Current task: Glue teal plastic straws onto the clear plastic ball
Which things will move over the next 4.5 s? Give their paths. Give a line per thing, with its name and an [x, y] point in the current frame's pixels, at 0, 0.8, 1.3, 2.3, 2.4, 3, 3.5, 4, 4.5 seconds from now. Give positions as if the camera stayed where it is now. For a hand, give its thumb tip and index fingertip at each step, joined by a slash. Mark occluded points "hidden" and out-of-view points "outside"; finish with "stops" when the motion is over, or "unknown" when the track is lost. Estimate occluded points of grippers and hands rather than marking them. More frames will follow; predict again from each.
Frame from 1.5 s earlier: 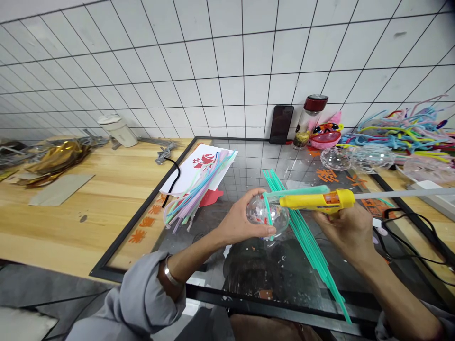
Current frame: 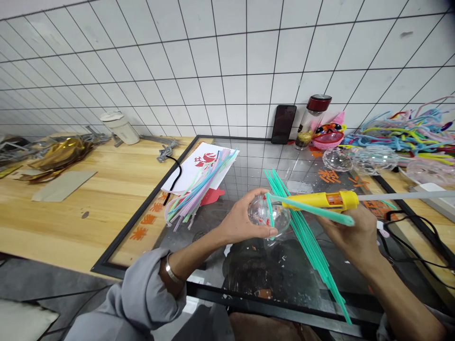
right hand: [319, 208]/[326, 216] [319, 208]/[328, 219] [320, 208]/[327, 218] [323, 209]/[339, 228] stops

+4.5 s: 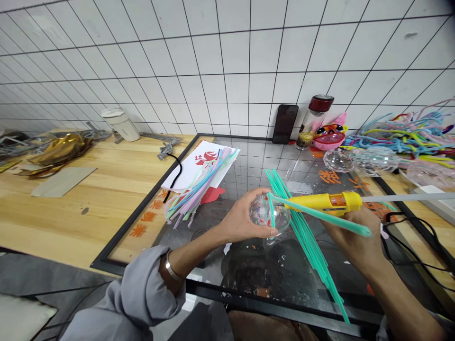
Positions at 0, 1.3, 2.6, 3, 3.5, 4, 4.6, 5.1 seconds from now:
yellow hot glue gun: [331, 203] [331, 202] [331, 201] [334, 201] [332, 189] [330, 189] stops
single teal straw: [313, 212] [315, 215] [316, 215] [316, 215] [312, 212] [306, 210] [306, 224] [324, 232]
right hand: [324, 209]/[343, 232] [324, 210]/[339, 230] [326, 210]/[337, 229] [327, 209]/[347, 234] [318, 200]/[331, 202] unknown

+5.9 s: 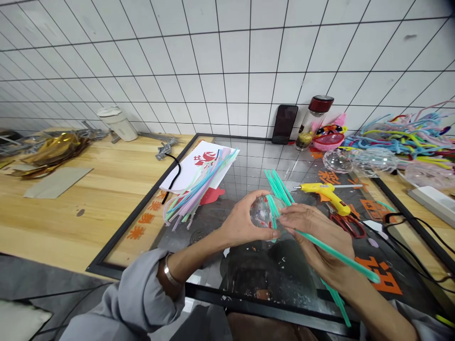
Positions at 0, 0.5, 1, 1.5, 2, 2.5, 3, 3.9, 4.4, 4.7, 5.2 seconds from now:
clear plastic ball: [269, 217] [267, 217] [268, 215] [268, 216] [268, 217] [269, 217] [268, 218] [270, 217] [271, 218] [271, 220] [258, 204]
single teal straw: [317, 242] [309, 244] [305, 243] [305, 242] [304, 242] [304, 243] [304, 243] [300, 254] [297, 211] [257, 176] [237, 166]
left hand: [279, 236]/[270, 195] [280, 237]/[270, 195] [280, 234]/[268, 193] [279, 234]/[271, 191] [280, 234]/[272, 201] [279, 234]/[273, 202] [278, 242]/[273, 202] [275, 239]/[273, 201] [278, 239]/[270, 198] [270, 228]/[268, 197] [236, 188]/[259, 190]
right hand: [292, 228]/[281, 228] [289, 231]/[278, 232] [287, 231]/[276, 231] [286, 232]/[275, 229] [286, 232]/[274, 230] [286, 232]/[274, 229] [286, 232]/[273, 230] [283, 232]/[272, 227] [282, 231]/[282, 209] [294, 219]/[299, 195] [298, 207]/[290, 198]

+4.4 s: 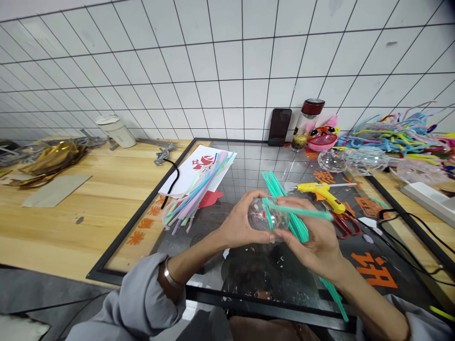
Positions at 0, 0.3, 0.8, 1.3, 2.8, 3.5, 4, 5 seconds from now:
clear plastic ball: [268, 218] [268, 220] [255, 205] [257, 201] [266, 215] [267, 219] stops
yellow hot glue gun: [321, 191] [321, 191] [321, 191] [321, 191] [311, 172] [309, 186] stops
single teal straw: [293, 210] [253, 178] [233, 169] [235, 173] [264, 176] [279, 186] stops
left hand: [276, 239]/[267, 199] [267, 227]/[265, 198] [233, 190]/[256, 191] [241, 185]/[256, 190] [274, 224]/[262, 194] [275, 232]/[265, 199] stops
right hand: [279, 230]/[277, 209] [290, 218]/[293, 195] [293, 207]/[286, 198] [285, 213]/[279, 209] [308, 184]/[318, 175] [309, 195]/[320, 194] stops

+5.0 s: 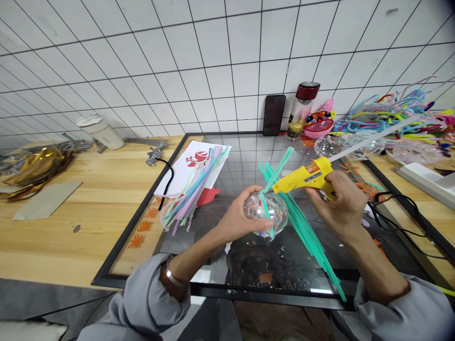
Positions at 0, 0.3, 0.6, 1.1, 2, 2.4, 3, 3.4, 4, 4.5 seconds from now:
single teal straw: [274, 175] [277, 176] [277, 176] [279, 177] [283, 179] [283, 180] stops

